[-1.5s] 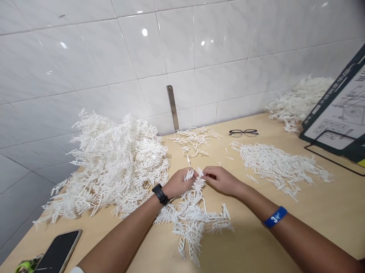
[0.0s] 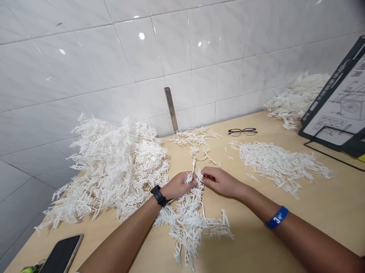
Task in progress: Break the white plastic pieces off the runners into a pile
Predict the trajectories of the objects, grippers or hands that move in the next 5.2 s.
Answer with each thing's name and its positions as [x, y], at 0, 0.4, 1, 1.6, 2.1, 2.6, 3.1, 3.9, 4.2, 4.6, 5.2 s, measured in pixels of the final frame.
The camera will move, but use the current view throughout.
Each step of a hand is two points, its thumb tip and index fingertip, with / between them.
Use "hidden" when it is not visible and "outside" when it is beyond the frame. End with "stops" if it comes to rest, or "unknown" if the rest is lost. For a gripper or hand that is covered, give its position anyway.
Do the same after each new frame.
branched white plastic runner: [197, 165] [198, 166] [208, 164] [206, 164] [198, 166] stops
left hand: [200, 182]/[196, 185] [200, 182]/[196, 187] [195, 189]/[199, 185] [195, 186]/[199, 185] [200, 183]/[197, 186] stops
right hand: [201, 181]/[203, 183] [204, 182]/[212, 186] [209, 182]/[213, 187] [208, 181]/[213, 186] [217, 171]/[221, 174] [210, 169]/[205, 169] [208, 177]/[210, 181] [234, 158]/[237, 162] [226, 156]/[231, 166] [206, 175]/[198, 172] [207, 176]/[212, 183]

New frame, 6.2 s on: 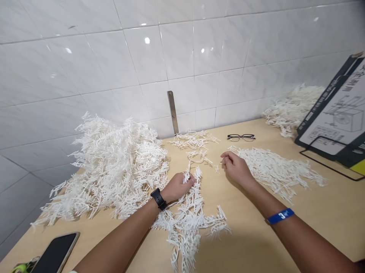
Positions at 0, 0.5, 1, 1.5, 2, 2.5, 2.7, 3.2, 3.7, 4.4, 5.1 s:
right hand: [224, 160]/[220, 159] [223, 160]/[219, 157] [202, 180]/[195, 176] [206, 177]/[212, 184] [234, 156]/[233, 157] [201, 181]/[198, 180] [201, 183]/[204, 186] [225, 162]/[230, 168] [201, 175]/[212, 182] [206, 172]/[206, 179] [230, 158]/[232, 167]

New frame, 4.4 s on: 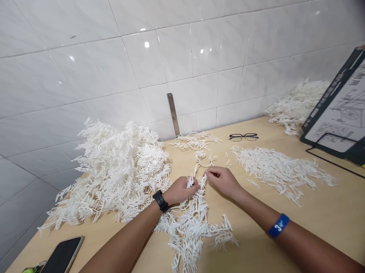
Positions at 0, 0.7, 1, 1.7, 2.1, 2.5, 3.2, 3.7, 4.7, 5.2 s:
right hand: [208, 174]/[208, 180] [232, 159]/[235, 168] [215, 165]/[216, 174] [211, 178]/[216, 182] [214, 171]/[218, 177] [223, 158]/[233, 169] [205, 181]/[214, 187] [232, 156]/[242, 165] [203, 186]/[205, 193] [229, 157]/[233, 160]

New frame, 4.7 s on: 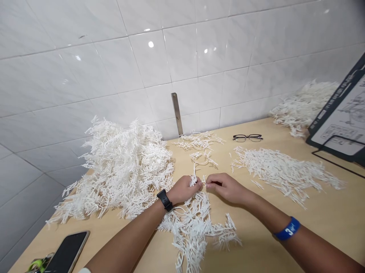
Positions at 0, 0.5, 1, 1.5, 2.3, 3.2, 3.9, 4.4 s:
branched white plastic runner: [198, 168] [200, 169] [197, 166] [195, 166] [196, 168] [203, 162] [213, 164] [218, 171]
tangled bunch of white plastic runners: [195, 227] [195, 227] [195, 227] [195, 227] [195, 227] [192, 209] [178, 205] [144, 216]
left hand: [202, 184]/[201, 191] [201, 186]/[199, 192] [201, 180]/[200, 189] [201, 178]/[202, 183] [202, 180]/[205, 176] [182, 165]/[184, 164] [209, 228]/[206, 218] [175, 205]/[177, 192]
right hand: [206, 185]/[209, 192] [233, 157]/[237, 160] [243, 156]/[239, 155] [232, 159]/[232, 154] [212, 171]/[213, 178] [223, 160]/[224, 166] [226, 155]/[227, 159] [233, 160]/[235, 175]

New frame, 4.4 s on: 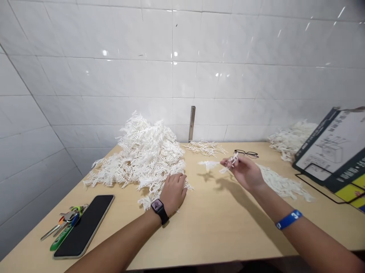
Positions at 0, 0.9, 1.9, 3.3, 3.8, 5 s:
branched white plastic runner: [225, 163] [233, 193] [237, 196] [234, 197] [229, 186] [229, 192]
tangled bunch of white plastic runners: [163, 190] [193, 181] stops
left hand: [185, 189]/[188, 179] [222, 195]/[221, 197] [231, 205]/[229, 207] [226, 207]/[225, 211] [221, 189]/[220, 194] [228, 218]/[229, 200]
right hand: [237, 157]/[237, 167] [234, 199]/[234, 194] [232, 200]/[229, 199] [229, 207]/[227, 199] [255, 205]/[250, 201] [230, 217]/[225, 205]

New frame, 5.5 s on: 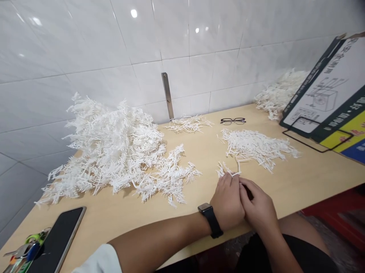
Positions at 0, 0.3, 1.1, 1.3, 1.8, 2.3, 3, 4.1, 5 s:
branched white plastic runner: [233, 170] [238, 172] [247, 178] [247, 180] [255, 182] [254, 179] [199, 139] hidden hidden
handful of small white plastic pieces: hidden [233, 185] [234, 188] [233, 187] [233, 189] [239, 189] [222, 174] [206, 164] [207, 163]
left hand: [241, 197]/[241, 178] [237, 189]/[243, 176] [242, 187]/[244, 186] [241, 185]/[242, 189] [241, 186]/[237, 193] [247, 188]/[245, 198] [219, 178]/[227, 167] [207, 164]/[209, 160] [210, 164]/[212, 163]
right hand: [239, 187]/[232, 181] [237, 187]/[233, 182] [248, 186]/[244, 185] [249, 187]/[244, 183] [245, 187]/[247, 199] [249, 194]/[251, 206] [257, 180]/[254, 179] [236, 177]/[228, 163] [328, 206]/[317, 198]

